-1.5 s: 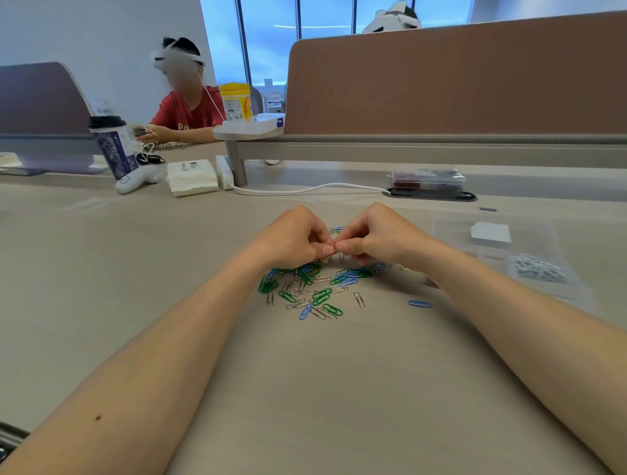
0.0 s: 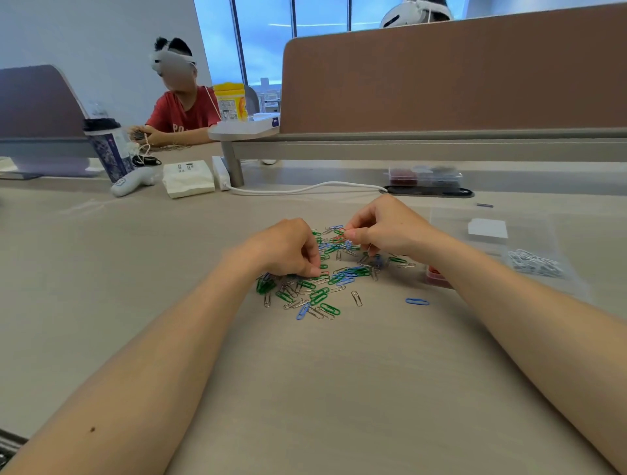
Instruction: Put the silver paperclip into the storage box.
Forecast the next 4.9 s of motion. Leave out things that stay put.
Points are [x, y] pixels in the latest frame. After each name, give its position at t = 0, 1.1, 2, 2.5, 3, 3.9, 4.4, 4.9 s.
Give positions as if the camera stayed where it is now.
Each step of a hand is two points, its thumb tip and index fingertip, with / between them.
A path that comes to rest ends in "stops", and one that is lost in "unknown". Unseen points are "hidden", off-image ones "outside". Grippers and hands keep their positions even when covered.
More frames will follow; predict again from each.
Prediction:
small bunch of silver paperclips: [340, 232] hidden hidden [375, 264] [411, 230] [538, 264] [541, 286] hidden
left hand: [319, 272]/[317, 269] [407, 237]/[411, 234] [363, 276]/[358, 267] [349, 260]/[349, 264] [362, 266]/[356, 267] [459, 275]/[435, 271] [436, 254]/[425, 250] [367, 255]/[354, 255]
right hand: [344, 232]/[346, 238] [451, 257]/[455, 256] [366, 269]/[363, 265] [371, 257]/[374, 257] [410, 223]/[408, 228] [545, 264]/[542, 267] [522, 276]/[529, 277] [405, 253]/[408, 253]

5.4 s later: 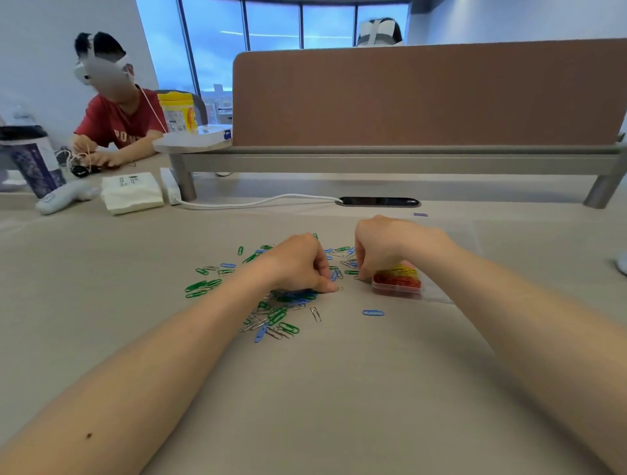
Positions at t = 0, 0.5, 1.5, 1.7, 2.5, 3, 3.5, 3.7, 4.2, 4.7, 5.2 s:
small bunch of silver paperclips: hidden hidden [350, 258] [350, 257] [353, 257] [354, 248] [358, 240] [363, 241] stops
small bunch of silver paperclips: hidden hidden hidden hidden [327, 241] [326, 237] [330, 241] [332, 243] [336, 248] [341, 251] [345, 264]
left hand: [336, 287]/[327, 284] [320, 269]/[322, 271] [335, 252]/[337, 253] [334, 253]/[335, 254] [331, 257]/[335, 250] [330, 248]/[333, 243] [334, 248]/[335, 249] [339, 260]/[341, 257] [339, 256]/[344, 252] [337, 247]/[344, 249] [343, 264]/[343, 264]
right hand: [358, 278]/[363, 266] [362, 263]/[364, 267] [357, 254]/[354, 248] [355, 259]/[350, 253] [356, 259]/[351, 254] [363, 248]/[362, 252] [365, 241]/[367, 244] [370, 242]/[370, 246] stops

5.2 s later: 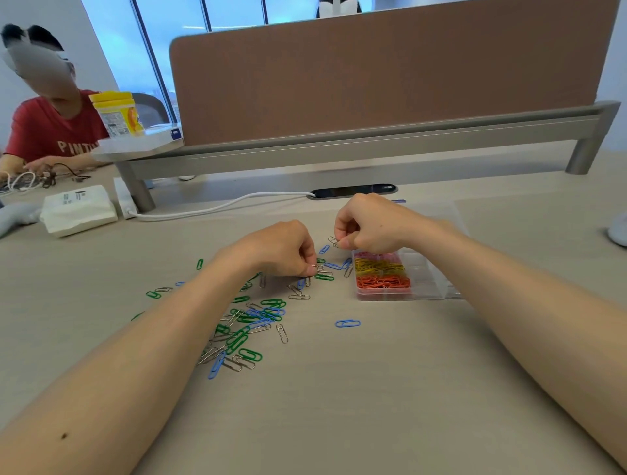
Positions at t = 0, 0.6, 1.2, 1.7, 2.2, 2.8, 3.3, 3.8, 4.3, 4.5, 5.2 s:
small bunch of silver paperclips: [333, 241] [339, 236] [386, 227] [468, 263] hidden hidden hidden hidden hidden hidden hidden
small bunch of silver paperclips: [316, 267] [334, 271] [341, 255] [457, 246] hidden hidden hidden hidden hidden hidden hidden
small bunch of silver paperclips: hidden hidden hidden hidden hidden hidden hidden [279, 265] [284, 249] hidden hidden
left hand: [314, 268]/[314, 268] [332, 270]/[330, 265] [328, 254]/[329, 259] [445, 247]/[445, 250] [468, 275]/[465, 261] [302, 259]/[301, 258] [295, 288]/[291, 286] [296, 275]/[291, 276] [302, 258]/[305, 255] [300, 240]/[302, 229] [301, 246]/[300, 246]
right hand: [342, 242]/[343, 247] [344, 238]/[346, 242] [393, 231]/[398, 236] [472, 272]/[473, 271] [479, 265]/[474, 259] [361, 251]/[363, 255] [340, 263]/[337, 260] [347, 270]/[343, 268] [351, 257]/[350, 252] stops

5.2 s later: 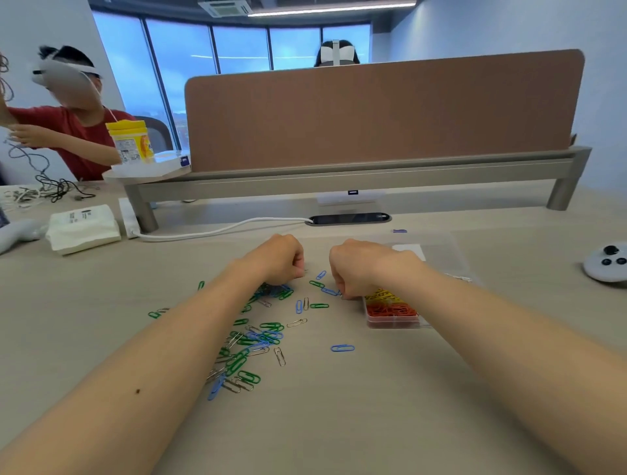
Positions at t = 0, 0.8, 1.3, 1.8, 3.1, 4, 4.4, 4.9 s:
silver paperclip: [347, 289] [343, 279] hidden hidden [454, 279] hidden hidden hidden
small bunch of silver paperclips: hidden [302, 288] [287, 277] [306, 303] [395, 272] hidden hidden hidden
left hand: [300, 271]/[299, 271] [294, 292]/[305, 289] [286, 293]/[295, 289] [300, 297]/[307, 298] [387, 270]/[387, 276] [421, 273]/[414, 274] [234, 284]/[227, 288] [242, 338]/[236, 337]
right hand: [347, 288]/[344, 282] [344, 274]/[338, 283] [345, 273]/[342, 284] [344, 277]/[341, 286] [461, 278]/[457, 284] [459, 269]/[455, 273] [303, 292]/[301, 293] [262, 363]/[285, 354]

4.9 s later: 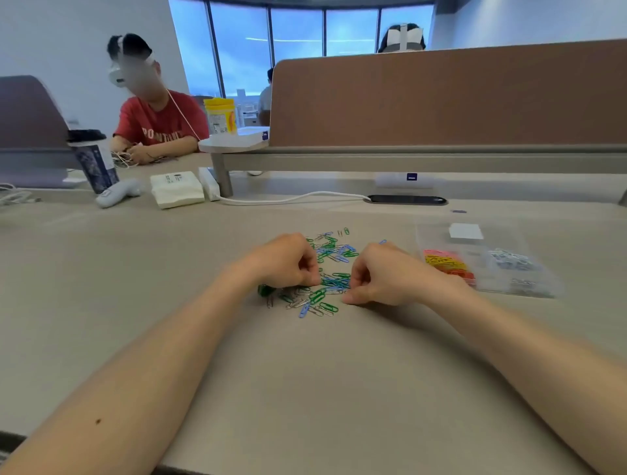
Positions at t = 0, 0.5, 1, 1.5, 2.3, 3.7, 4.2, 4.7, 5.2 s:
silver paperclip: [353, 292] [355, 288] [353, 280] [333, 261] hidden hidden hidden hidden hidden
small bunch of silver paperclips: hidden hidden hidden [333, 258] hidden [368, 246] hidden hidden hidden
left hand: [319, 281]/[314, 280] [326, 268]/[333, 264] [326, 269]/[326, 274] [333, 249]/[336, 248] [344, 250]/[351, 248] [336, 234]/[337, 224] [330, 237]/[331, 234] [343, 247]/[343, 248] [338, 219]/[330, 221]
right hand: [339, 298]/[356, 295] [359, 286]/[353, 287] [361, 275]/[348, 278] [335, 268]/[331, 262] [342, 243]/[339, 247] [353, 232]/[343, 235] [362, 230]/[363, 229] [375, 227]/[377, 227] [371, 228]/[379, 228]

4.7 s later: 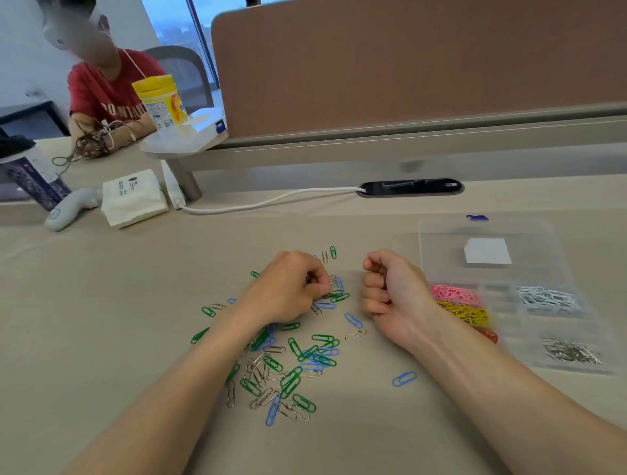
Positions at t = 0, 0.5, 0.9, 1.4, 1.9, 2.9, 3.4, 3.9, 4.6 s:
silver paperclip: [324, 257] [324, 257] [329, 257] [366, 255] hidden hidden hidden hidden hidden
left hand: [326, 287]/[326, 290] [320, 244]/[310, 248] [322, 259]/[315, 262] [356, 259]/[358, 262] [326, 276]/[327, 278] [306, 277]/[305, 280] [322, 277]/[321, 262] [320, 270]/[326, 268] [368, 270]/[363, 268]
right hand: [366, 259]/[367, 266] [361, 261]/[369, 270] [366, 257]/[371, 267] [371, 254]/[349, 265] [371, 253]/[378, 263] [363, 256]/[370, 266] [362, 258]/[362, 266] [361, 258]/[358, 266] [356, 262]/[348, 271]

